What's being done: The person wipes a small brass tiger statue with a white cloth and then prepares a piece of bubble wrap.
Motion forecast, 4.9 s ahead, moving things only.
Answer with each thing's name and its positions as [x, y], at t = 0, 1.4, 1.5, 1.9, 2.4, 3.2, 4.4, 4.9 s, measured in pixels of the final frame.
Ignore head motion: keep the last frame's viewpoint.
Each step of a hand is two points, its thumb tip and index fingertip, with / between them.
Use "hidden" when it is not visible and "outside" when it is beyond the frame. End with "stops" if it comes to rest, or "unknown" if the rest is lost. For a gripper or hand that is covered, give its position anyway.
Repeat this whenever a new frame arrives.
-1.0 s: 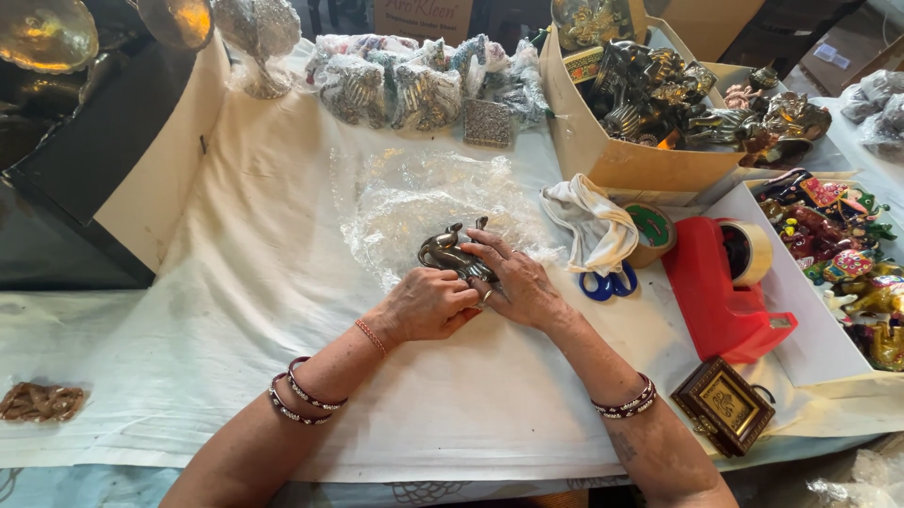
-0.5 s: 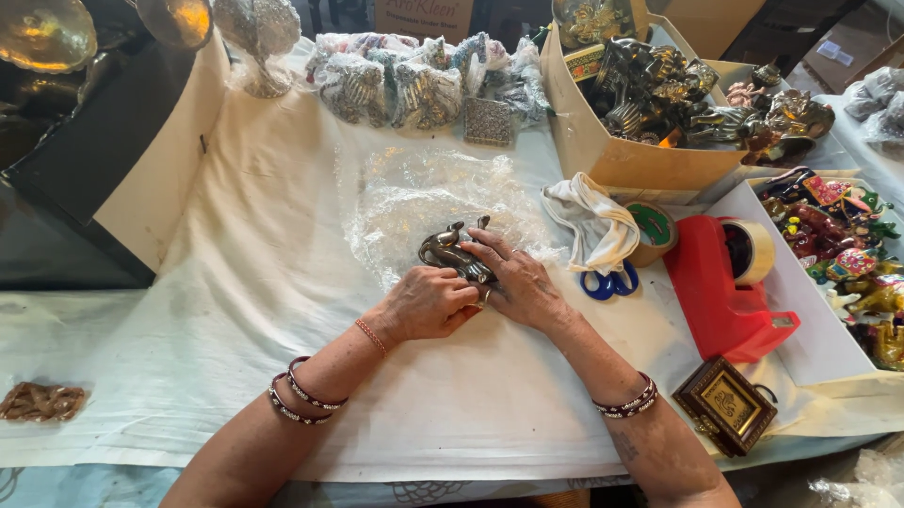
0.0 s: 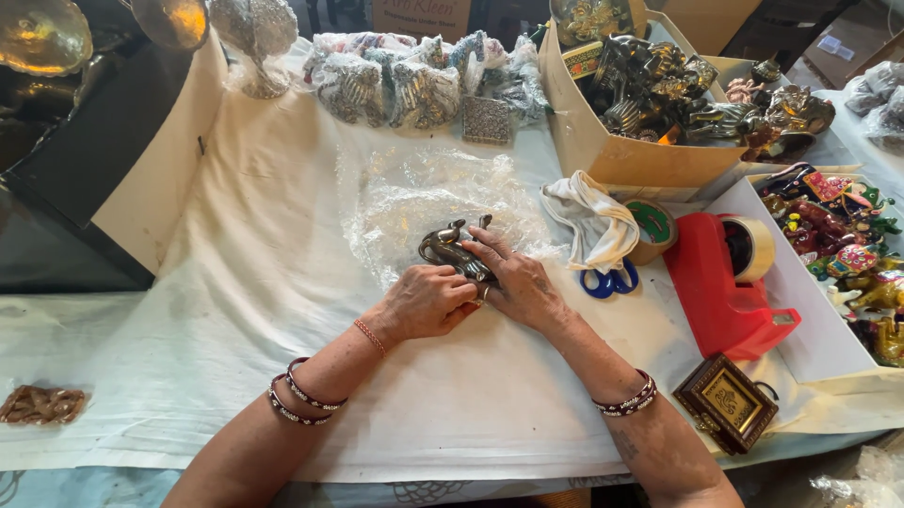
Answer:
left hand: [474, 308]/[461, 303] [481, 292]/[477, 287] [476, 283]/[471, 273] [481, 289]/[473, 254] [440, 246]/[439, 221] [476, 287]/[484, 251] [458, 266]/[455, 253] [460, 268]/[457, 253]
right hand: [481, 290]/[467, 241] [486, 284]/[469, 256] [481, 291]/[467, 261] [481, 277]/[471, 257] [477, 269]/[470, 255] [492, 270]/[475, 245] [470, 283]/[469, 260] [472, 272]/[466, 242]

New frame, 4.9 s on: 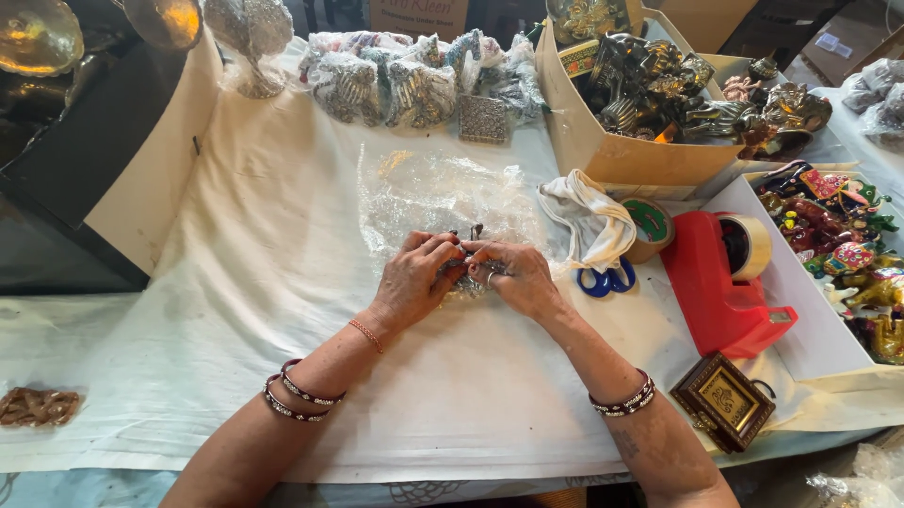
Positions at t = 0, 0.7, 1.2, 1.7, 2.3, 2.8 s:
clear bubble wrap sheet: [446, 216] [447, 222] [464, 232] [473, 251] stops
left hand: [459, 268]/[455, 254] [426, 239]/[396, 199] [420, 242]/[402, 214] [466, 284]/[466, 281] [475, 298]/[476, 293] [473, 298]/[475, 295]
right hand: [471, 273]/[465, 243] [478, 279]/[470, 267] [472, 279]/[461, 256] [484, 283]/[476, 259] [476, 281]/[470, 241] [480, 278]/[482, 243]

